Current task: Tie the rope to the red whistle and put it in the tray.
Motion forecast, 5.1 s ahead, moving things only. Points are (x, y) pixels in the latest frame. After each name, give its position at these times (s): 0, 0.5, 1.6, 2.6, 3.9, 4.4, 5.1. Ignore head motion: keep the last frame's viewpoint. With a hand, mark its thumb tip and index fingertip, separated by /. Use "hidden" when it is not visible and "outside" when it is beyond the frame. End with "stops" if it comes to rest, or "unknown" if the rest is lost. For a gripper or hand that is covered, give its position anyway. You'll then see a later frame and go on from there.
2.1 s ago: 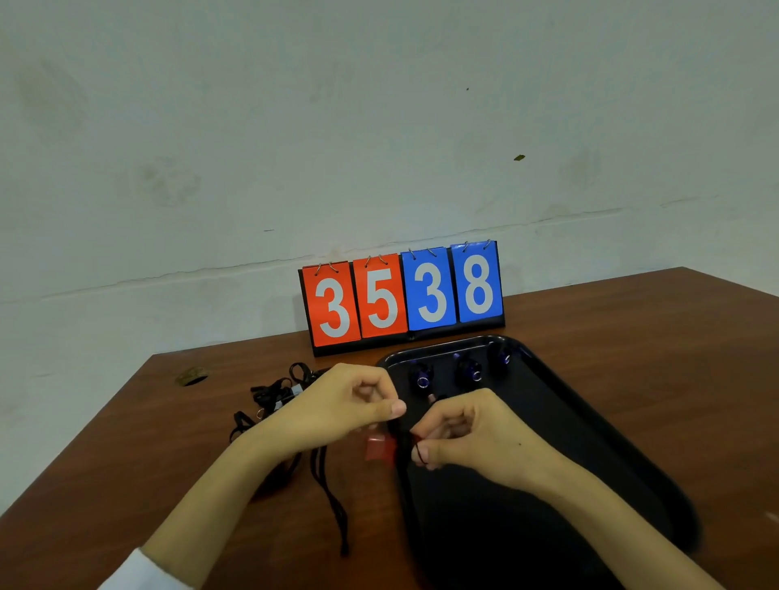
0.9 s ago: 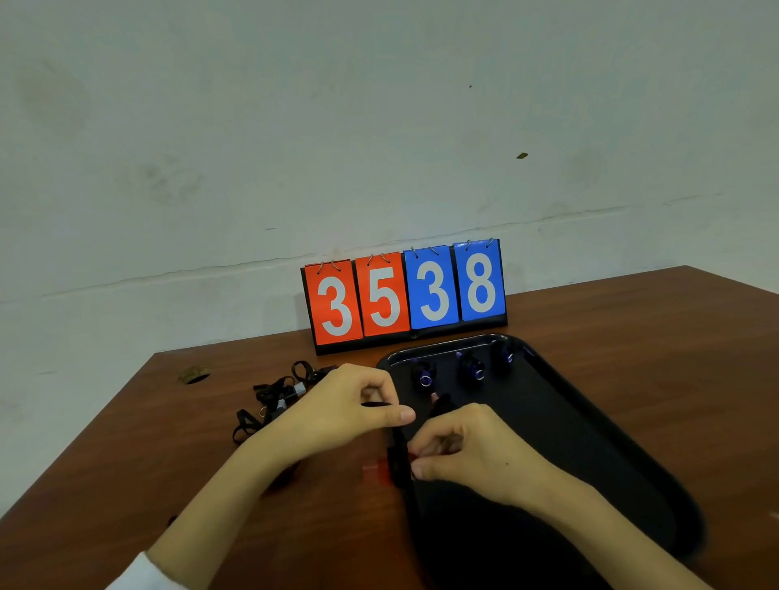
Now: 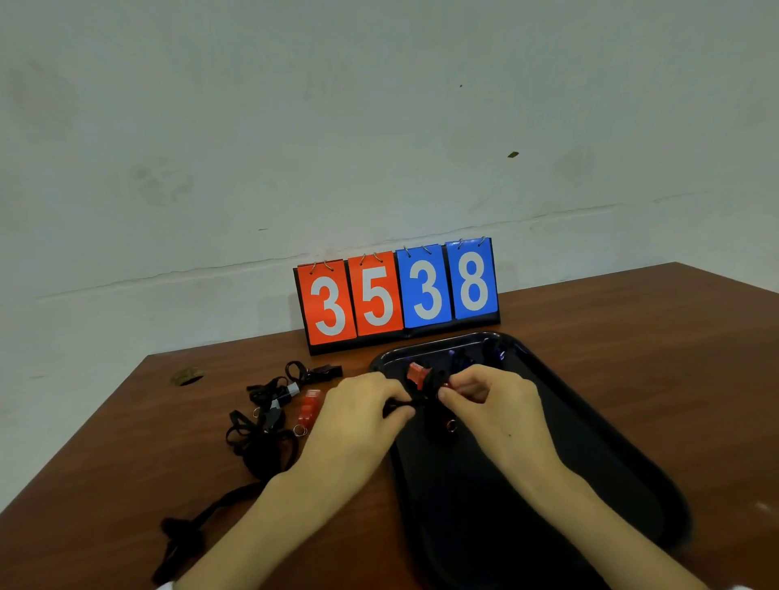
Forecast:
red whistle with black cord: (430, 381) (411, 407) (408, 417) (411, 413) (491, 395) hidden hidden
red whistle with black cord: (309, 409) (309, 409) (309, 409) (309, 409) (309, 409) (306, 400) (496, 353)
left hand: (414, 393)/(418, 384) (400, 383)/(404, 377) (401, 397)/(395, 366) (409, 389)/(419, 385) (291, 372)/(298, 379) (317, 396)/(297, 401) (378, 392)/(383, 387)
right hand: (440, 392)/(440, 381) (410, 423)/(413, 408) (411, 422)/(411, 413) (415, 418)/(410, 408) (483, 382)/(505, 403) (427, 400)/(431, 412) (506, 331)/(485, 360)

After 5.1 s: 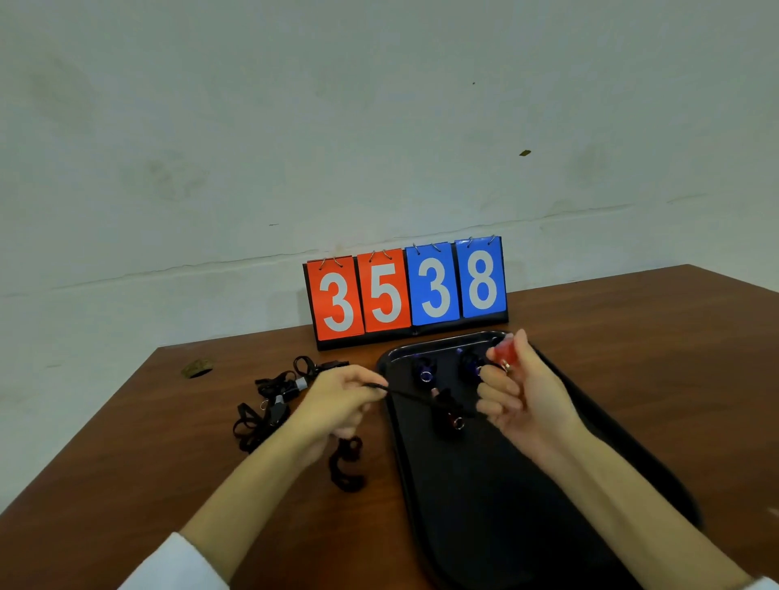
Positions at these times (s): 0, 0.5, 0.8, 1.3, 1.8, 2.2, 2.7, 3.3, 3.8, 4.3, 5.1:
red whistle with black cord: (505, 352) (486, 352) (454, 357) (499, 336) (455, 347) (406, 431) (418, 368) (410, 421) (415, 374) (440, 369) (405, 398)
left hand: (384, 389)/(390, 384) (352, 406)/(358, 391) (407, 407)/(417, 355) (422, 384)/(437, 408) (407, 384)/(416, 408) (411, 405)/(421, 404) (423, 384)/(429, 407) (414, 399)/(406, 412) (414, 376)/(411, 407) (427, 391)/(419, 418) (406, 379)/(397, 406)
right hand: (515, 330)/(493, 359) (471, 356)/(482, 373) (441, 365)/(426, 364) (490, 331)/(467, 327) (456, 362)/(449, 350) (418, 441)/(407, 411) (433, 390)/(425, 375) (421, 425)/(411, 412) (435, 395)/(428, 378) (454, 382)/(452, 369) (424, 412)/(415, 402)

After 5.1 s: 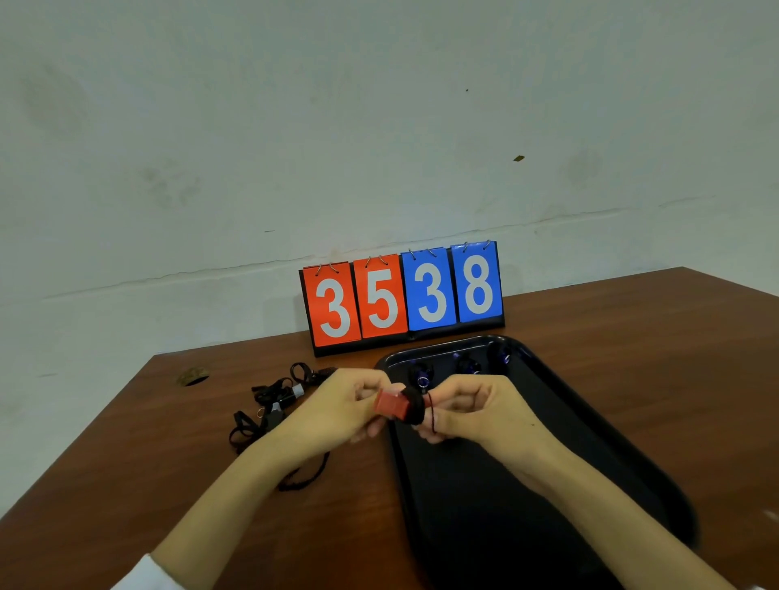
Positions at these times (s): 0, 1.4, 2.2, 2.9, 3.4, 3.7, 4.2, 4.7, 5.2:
red whistle with black cord: (403, 405) (395, 418) (426, 385) (423, 400) (421, 421) (415, 429) (414, 435) (419, 408) (416, 421)
left hand: (404, 386)/(395, 412) (402, 417)/(401, 440) (414, 390)/(417, 384) (418, 395)/(421, 379) (416, 427)/(422, 389) (400, 405)/(400, 387) (408, 420)/(403, 399) (410, 395)/(418, 386) (404, 409)/(418, 404)
right hand: (422, 419)/(413, 408) (415, 429)/(407, 417) (434, 398)/(432, 383) (422, 424)/(424, 403) (413, 453)/(415, 440) (415, 431)/(414, 423) (417, 434)/(419, 426) (421, 419)/(419, 405) (418, 417)/(415, 404)

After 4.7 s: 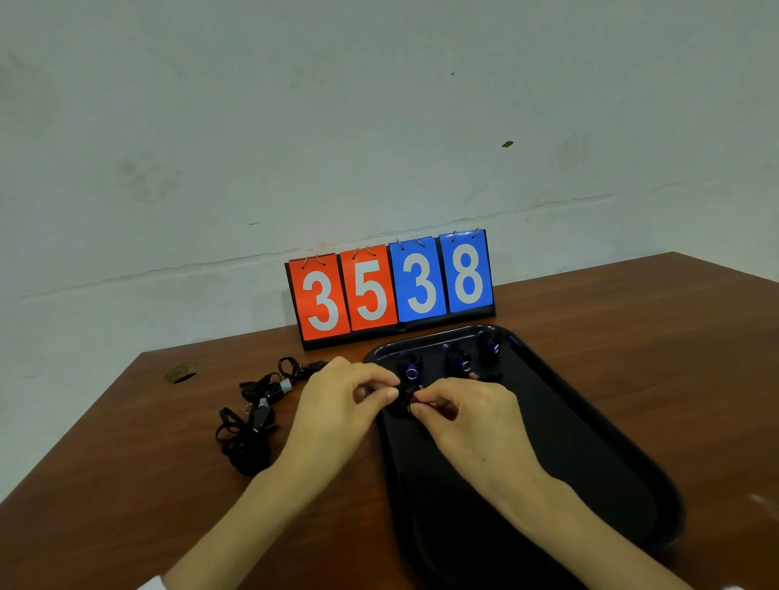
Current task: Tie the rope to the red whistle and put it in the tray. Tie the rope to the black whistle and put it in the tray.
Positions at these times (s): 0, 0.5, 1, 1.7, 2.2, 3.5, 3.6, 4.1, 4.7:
red whistle with black cord: (489, 381) (489, 381) (489, 381) (497, 389) (480, 394) (470, 392) stops
red whistle with black cord: (403, 400) (400, 413) (394, 417) (532, 367) (536, 367) (520, 381) stops
black whistle with gray tip and cord: (259, 414) (259, 414) (259, 414) (259, 414) (259, 414) (258, 406) (323, 351) (434, 357) (480, 333)
left hand: (396, 387)/(403, 377) (390, 401)/(404, 396) (393, 392)/(398, 396) (510, 403)/(486, 365) (488, 408)/(476, 365) (285, 392)/(274, 376) (334, 364)/(322, 342) (410, 374)/(439, 335) (347, 348)/(352, 332)
right hand: (406, 411)/(405, 397) (403, 409)/(401, 396) (404, 411)/(401, 404) (512, 362)/(526, 346) (515, 354)/(530, 351) (406, 408)/(394, 407) (403, 395)/(392, 400) (428, 367)/(416, 372) (486, 333)/(483, 344)

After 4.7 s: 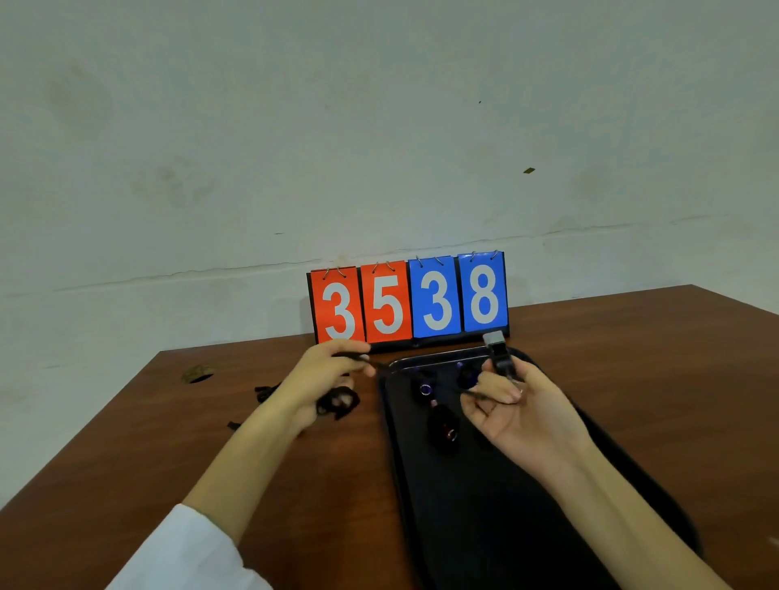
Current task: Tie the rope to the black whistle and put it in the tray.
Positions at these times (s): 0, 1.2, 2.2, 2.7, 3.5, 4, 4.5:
black whistle with gray tip and cord: (499, 354) (462, 348) (489, 356) (475, 351) (438, 394) (431, 379) (443, 408)
left hand: (366, 360)/(371, 345) (471, 363)/(470, 365) (346, 365)/(338, 410) (459, 446)/(467, 344) (422, 390)/(434, 393) (433, 397)/(436, 413) (442, 408)/(436, 411)
right hand: (504, 354)/(502, 365) (471, 365)/(448, 384) (505, 350)/(471, 372) (471, 360)/(450, 353) (443, 417)/(429, 405) (444, 401)/(438, 397) (444, 421)/(446, 411)

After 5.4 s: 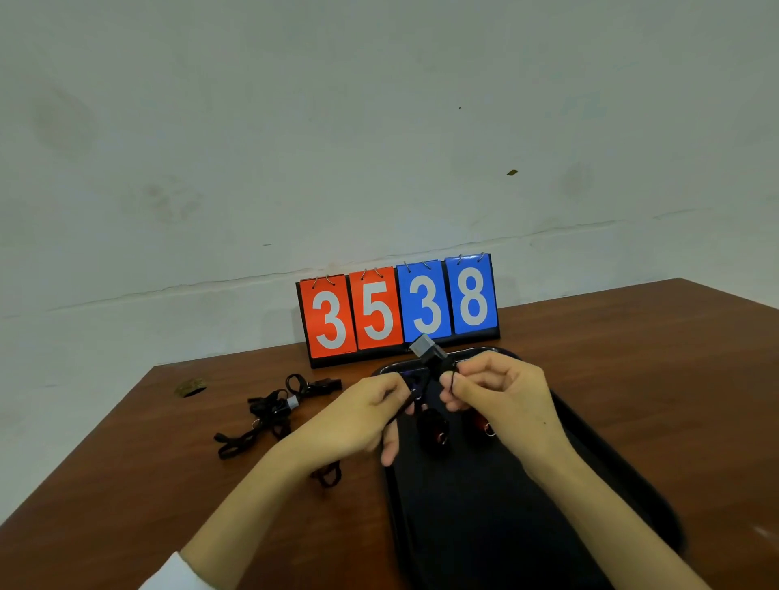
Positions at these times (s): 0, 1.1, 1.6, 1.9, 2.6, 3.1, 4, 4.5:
black whistle with gray tip and cord: (433, 356) (397, 402) (430, 387) (400, 434) (416, 377) (425, 398) (412, 414) (429, 402)
left hand: (410, 386)/(414, 411) (405, 393)/(391, 426) (410, 392)/(408, 419) (410, 390)/(392, 415) (414, 381)/(417, 420) (425, 418)/(425, 423) (402, 393)/(410, 393) (424, 397)/(424, 388)
right hand: (444, 381)/(446, 376) (419, 423)/(413, 416) (441, 403)/(447, 399) (416, 444)/(418, 439) (432, 400)/(425, 398) (437, 410)/(443, 407) (420, 427)/(424, 417) (428, 417)/(432, 407)

